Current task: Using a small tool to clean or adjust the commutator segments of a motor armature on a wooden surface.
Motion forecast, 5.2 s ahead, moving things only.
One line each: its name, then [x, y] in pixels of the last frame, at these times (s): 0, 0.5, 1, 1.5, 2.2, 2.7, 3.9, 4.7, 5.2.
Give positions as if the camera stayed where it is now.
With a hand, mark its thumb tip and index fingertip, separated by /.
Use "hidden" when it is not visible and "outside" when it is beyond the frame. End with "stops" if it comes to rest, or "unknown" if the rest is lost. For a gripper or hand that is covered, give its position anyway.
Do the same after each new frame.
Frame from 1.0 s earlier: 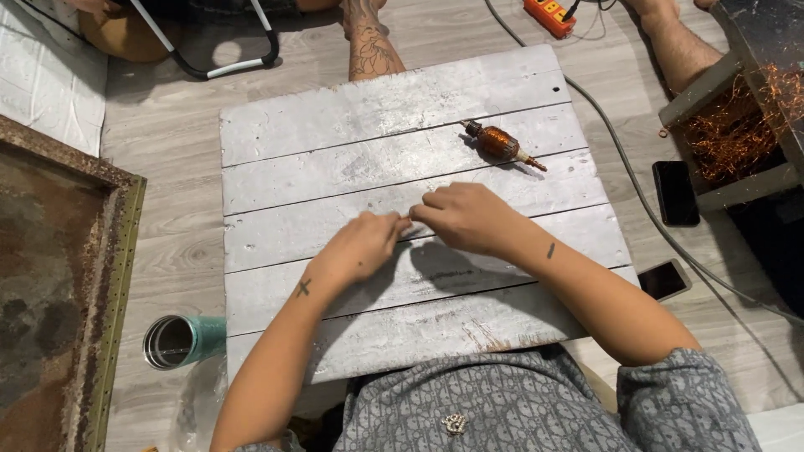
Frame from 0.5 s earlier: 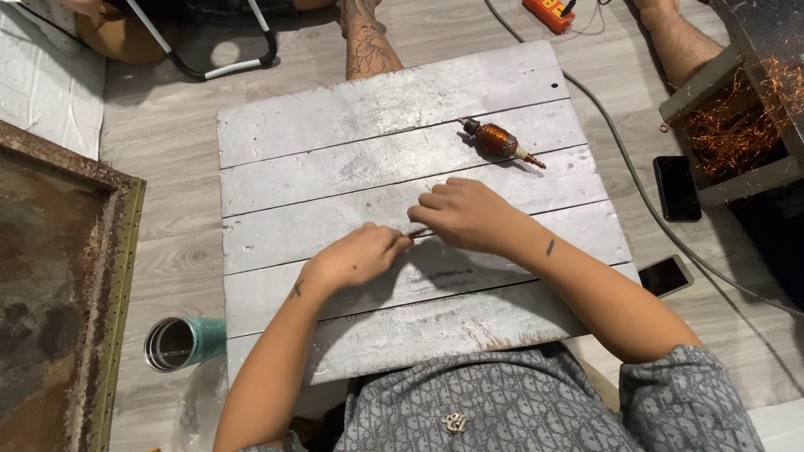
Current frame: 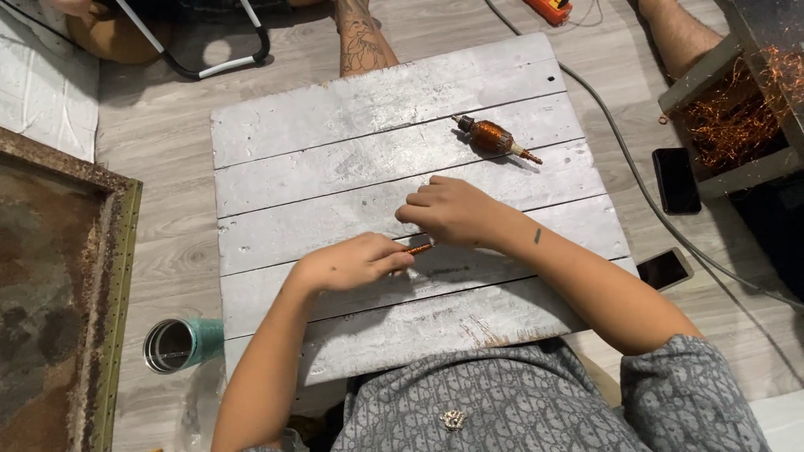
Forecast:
thin copper-wrapped rod tool: [412, 251] [399, 231] [376, 202] [404, 246] [407, 254] [386, 213] [411, 252] [411, 234] [400, 237]
left hand: [406, 256]/[393, 278] [391, 237]/[392, 263] [373, 211]/[366, 236] [402, 256]/[386, 281] [402, 257]/[411, 274] [378, 211]/[390, 228] [401, 255]/[395, 275] [406, 238]/[399, 264] [392, 239]/[381, 262]
right hand: [414, 208]/[403, 217] [415, 215]/[389, 208] [419, 239]/[400, 231] [417, 216]/[397, 222] [418, 211]/[409, 211] [422, 227]/[417, 227] [416, 207]/[414, 213] [419, 191]/[414, 197] [425, 198]/[406, 200]

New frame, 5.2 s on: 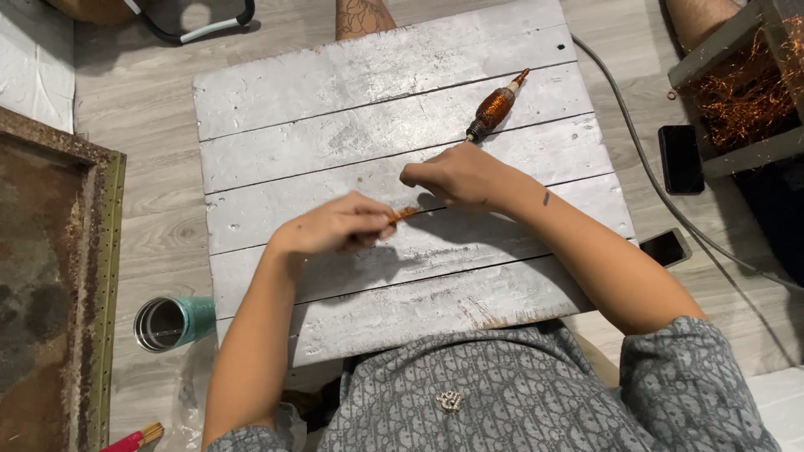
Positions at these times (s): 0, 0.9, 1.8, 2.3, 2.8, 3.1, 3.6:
thin copper-wrapped rod tool: [397, 216] [383, 186] [385, 179] [395, 210] [396, 238] [403, 243] [370, 156]
left hand: [388, 218]/[377, 242] [372, 193]/[370, 213] [374, 185]/[378, 205] [385, 211]/[380, 237] [381, 239]/[384, 264] [394, 240]/[389, 270] [364, 170]/[366, 195]
right hand: [423, 174]/[403, 176] [410, 207]/[405, 206] [416, 202]/[409, 204] [409, 193]/[403, 198] [417, 190]/[394, 189] [420, 184]/[395, 181] [416, 194]/[397, 190]

